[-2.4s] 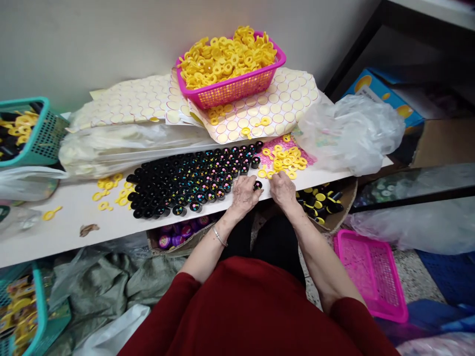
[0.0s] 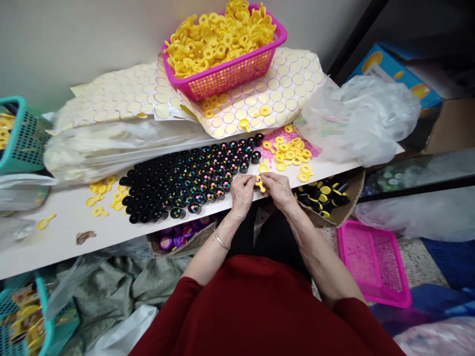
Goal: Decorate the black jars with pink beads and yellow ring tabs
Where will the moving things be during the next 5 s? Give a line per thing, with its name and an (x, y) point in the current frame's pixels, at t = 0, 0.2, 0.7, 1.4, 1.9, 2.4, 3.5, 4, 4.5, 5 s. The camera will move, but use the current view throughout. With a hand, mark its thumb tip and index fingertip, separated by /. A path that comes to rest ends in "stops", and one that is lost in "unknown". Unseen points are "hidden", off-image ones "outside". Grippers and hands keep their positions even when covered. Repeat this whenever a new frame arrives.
black jar: (258, 183) (257, 183) (256, 184) (255, 185) (255, 189) (251, 184) (259, 189) (270, 199) (271, 187) (265, 188)
yellow ring tab: (260, 184) (259, 184) (258, 184) (257, 183) (256, 183) (258, 183) (269, 181) stops
left hand: (254, 176)/(258, 178) (255, 177)/(258, 178) (254, 176)/(257, 179) (252, 177)/(256, 180) (252, 177)/(255, 182) (247, 176)/(251, 179) (271, 192)/(263, 186) (268, 202)/(277, 191) (265, 183)/(262, 184) (262, 191)/(260, 186)
right hand: (259, 174)/(257, 178) (260, 176)/(256, 178) (258, 175)/(255, 178) (254, 172)/(255, 179) (255, 172)/(255, 180) (258, 179)/(258, 179) (273, 184)/(271, 179) (275, 181)/(268, 184) (293, 178)/(276, 181) (284, 182)/(281, 176)

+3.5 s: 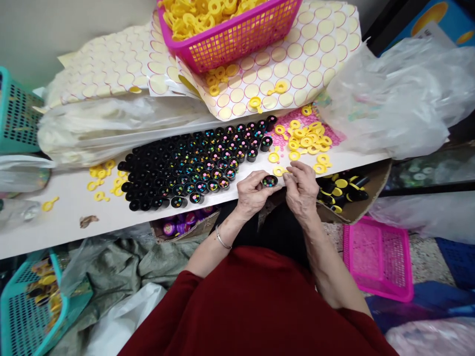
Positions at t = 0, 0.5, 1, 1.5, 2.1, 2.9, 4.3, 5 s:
black jar: (269, 182) (284, 195) (303, 184) (289, 185) (311, 196) (342, 239) hidden (436, 330)
small colorful beads: hidden hidden (289, 193) (295, 187) (305, 202) hidden hidden (308, 207)
left hand: (282, 185)/(273, 178) (278, 196)/(289, 184) (277, 176)/(273, 176) (273, 184)/(269, 177) (294, 201)/(287, 182) (309, 225)/(308, 209) (268, 196)/(268, 195) (286, 177)/(286, 173)
right hand: (285, 175)/(282, 169) (288, 173)/(279, 176) (310, 170)/(288, 172) (298, 174)/(296, 167) (310, 184)/(309, 184) (309, 229)/(302, 224) (414, 245)/(426, 258) (340, 190)/(309, 185)

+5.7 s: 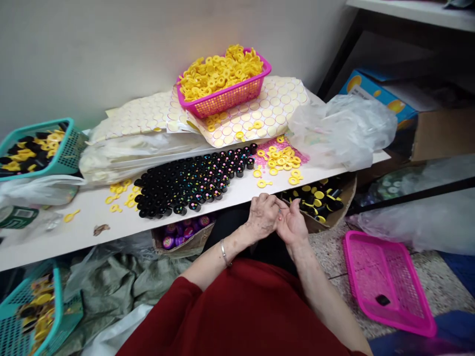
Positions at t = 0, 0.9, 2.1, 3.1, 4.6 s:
yellow ring tab: (263, 183) (263, 183) (263, 183) hidden (246, 184)
left hand: (279, 211)/(276, 211) (265, 169)/(269, 167) (244, 181)/(249, 180) (238, 187)/(243, 187) (246, 190)/(248, 185)
right hand: (294, 195)/(273, 192) (275, 194)/(277, 192) (318, 122)/(315, 122) (237, 173)/(237, 169) (242, 185)/(244, 182)

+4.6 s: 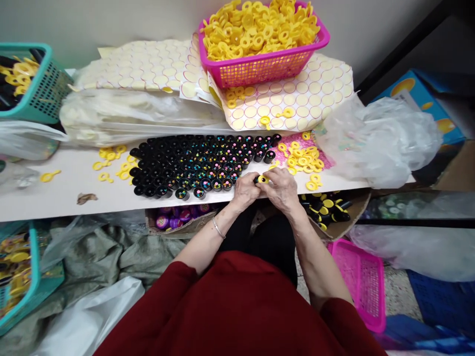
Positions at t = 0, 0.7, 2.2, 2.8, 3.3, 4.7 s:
yellow ring tab: (263, 179) (263, 178) (264, 182) (273, 195) (320, 209) hidden
black jar: (258, 180) (261, 182) (264, 186) (272, 199) (316, 210) hidden
yellow ring tab: (274, 166) (274, 166) (274, 166) (274, 166) (274, 166) (288, 177)
left hand: (258, 184)/(262, 179) (261, 173)/(262, 180) (268, 188)/(269, 183) (278, 201)/(280, 198) (284, 186)/(284, 179) (263, 183)/(268, 177)
right hand: (258, 179)/(260, 176) (259, 179)/(259, 179) (264, 183)/(270, 177) (271, 202)/(273, 193) (314, 204)/(322, 198) (287, 181)/(282, 171)

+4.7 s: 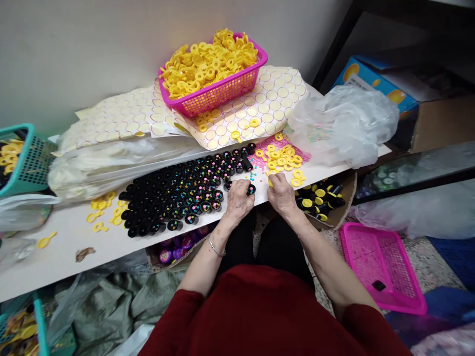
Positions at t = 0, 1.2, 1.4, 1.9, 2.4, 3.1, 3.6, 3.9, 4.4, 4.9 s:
black jar: (252, 189) (249, 191) (251, 190) (255, 197) (254, 197) (254, 196) (253, 193) (253, 194) (254, 200) (254, 201)
yellow ring tab: (271, 182) (249, 187) (249, 187) (254, 194) (253, 194) (253, 194) (255, 191) (253, 192) (253, 197) (252, 197)
left hand: (249, 193)/(253, 187) (255, 196)/(250, 174) (251, 190)/(246, 176) (251, 185)/(254, 192) (249, 183)/(252, 188) (250, 182)/(250, 194) (260, 198)/(258, 190) (260, 197)/(257, 196) (252, 186)/(254, 196) (249, 187)/(252, 198)
right hand: (271, 185)/(265, 177) (252, 192)/(248, 188) (251, 192)/(251, 187) (254, 184)/(254, 184) (250, 182)/(253, 189) (252, 182)/(257, 190) (255, 183)/(260, 190) (256, 186)/(256, 190) (252, 186)/(254, 190) (249, 184)/(255, 191)

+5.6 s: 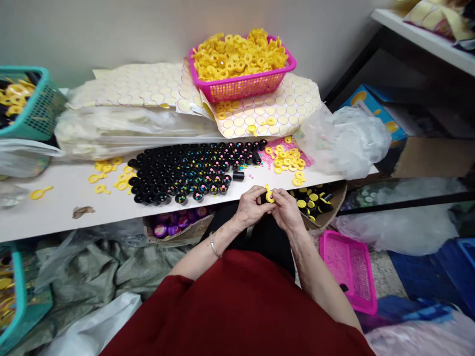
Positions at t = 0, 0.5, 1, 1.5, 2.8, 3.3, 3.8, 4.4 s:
black jar: (264, 198) (288, 228) (292, 234) (290, 236) (281, 234) (282, 232) hidden hidden
yellow ring tab: (269, 196) (298, 227) (301, 233) (300, 239) (290, 234) (284, 230) (273, 234) (291, 242)
left hand: (278, 204)/(273, 193) (306, 244)/(306, 220) (309, 253)/(308, 226) (309, 251)/(307, 234) (300, 250)/(298, 234) (288, 235)/(292, 228) (285, 240)/(285, 239) (298, 240)/(300, 244)
right hand: (272, 189)/(273, 194) (301, 221)/(290, 216) (307, 233)/(303, 228) (297, 241)/(303, 225) (290, 242)/(290, 226) (285, 236)/(285, 224) (278, 240)/(272, 230) (286, 249)/(284, 242)

